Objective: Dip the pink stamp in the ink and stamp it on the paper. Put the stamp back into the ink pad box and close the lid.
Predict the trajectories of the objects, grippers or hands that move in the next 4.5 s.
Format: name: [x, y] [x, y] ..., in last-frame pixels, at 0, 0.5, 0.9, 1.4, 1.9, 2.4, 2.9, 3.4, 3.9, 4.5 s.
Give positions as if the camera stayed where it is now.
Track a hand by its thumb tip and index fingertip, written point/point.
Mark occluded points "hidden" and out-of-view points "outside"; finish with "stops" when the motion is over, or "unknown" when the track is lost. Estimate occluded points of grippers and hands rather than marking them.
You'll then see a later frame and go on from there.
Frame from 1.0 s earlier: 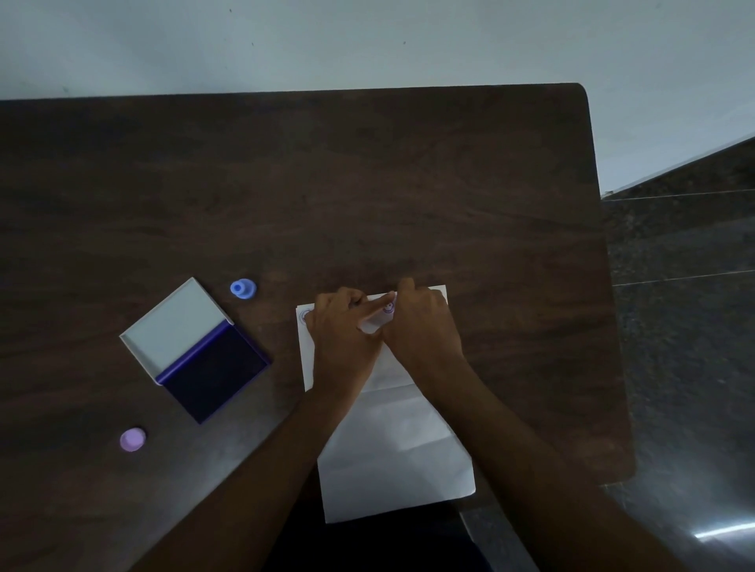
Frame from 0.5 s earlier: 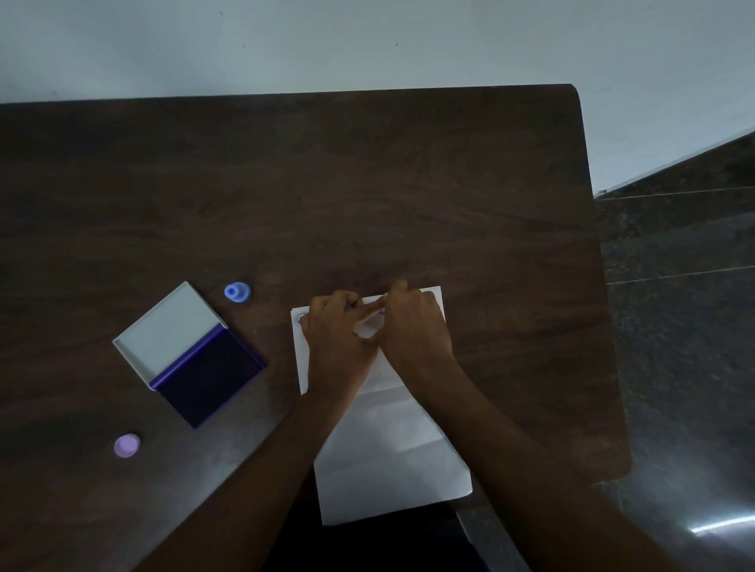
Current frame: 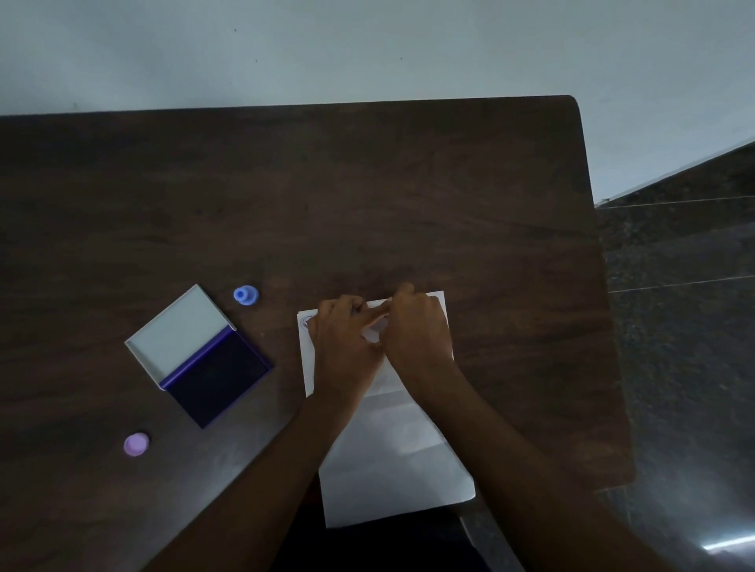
pink stamp: hidden [419, 341] [423, 342] [366, 374] [192, 447] [111, 486] [95, 503] [101, 494] [73, 536] [45, 567]
pink stamp cap: [136, 445] [136, 445] [136, 445] [136, 445] [136, 445] [136, 445] [135, 445] [63, 519] [47, 560] outside
left hand: [394, 330]/[377, 322] [403, 326]/[383, 299] [397, 328]/[371, 295] [323, 429]/[308, 398] [144, 482]/[152, 463] [140, 462]/[103, 441] [147, 452]/[130, 435] [88, 524]/[59, 498] [75, 568]/[59, 525] outside/[38, 551]
right hand: [380, 321]/[396, 304] [414, 343]/[418, 333] [418, 344]/[425, 333] [363, 376]/[367, 365] [210, 453]/[201, 424] [134, 493]/[118, 470] [121, 506]/[99, 486] [124, 502]/[109, 478] [101, 535]/[84, 508] [66, 554]/[47, 544]

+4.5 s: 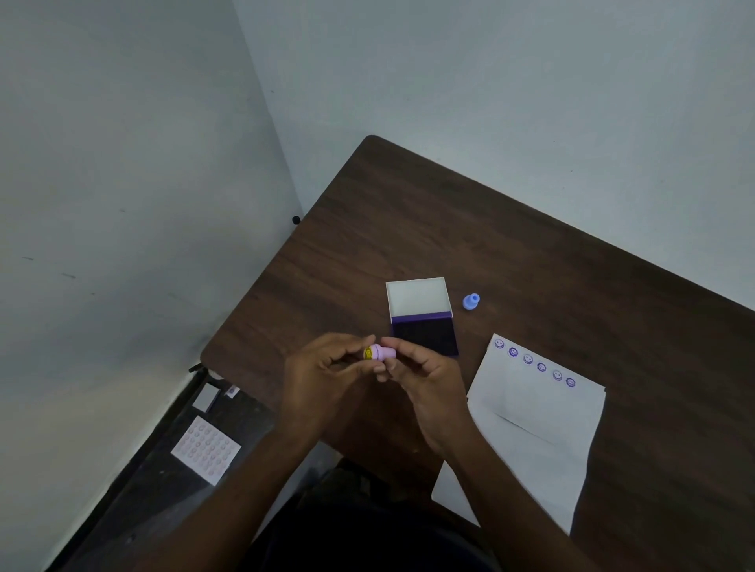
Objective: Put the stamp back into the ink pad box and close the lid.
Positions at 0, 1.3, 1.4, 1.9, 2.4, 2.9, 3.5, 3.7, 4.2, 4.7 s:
pink stamp: [385, 353] [484, 315] [497, 316] [489, 310] stops
pink stamp cap: [372, 353] [473, 315] [488, 316] stops
ink pad box with hinged lid: [421, 317] [421, 317] [421, 317] [421, 317] [421, 317] [421, 317] [420, 318] [426, 320] [430, 337] [426, 338]
left hand: [391, 357]/[377, 345] [460, 327]/[451, 304] [463, 322]/[456, 304] [454, 319]/[453, 307] [438, 310]/[435, 299] [382, 292]/[382, 280] [382, 294]/[383, 283] [378, 301]/[381, 283] [379, 340]/[388, 325] [380, 349]/[384, 335]
right hand: [383, 357]/[385, 344] [480, 314]/[487, 307] [491, 310]/[498, 308] [490, 302]/[488, 311] [488, 311]/[495, 307] [437, 322]/[443, 286] [448, 300]/[443, 283] [465, 304]/[469, 280] [475, 333]/[473, 319] [467, 343]/[469, 332]

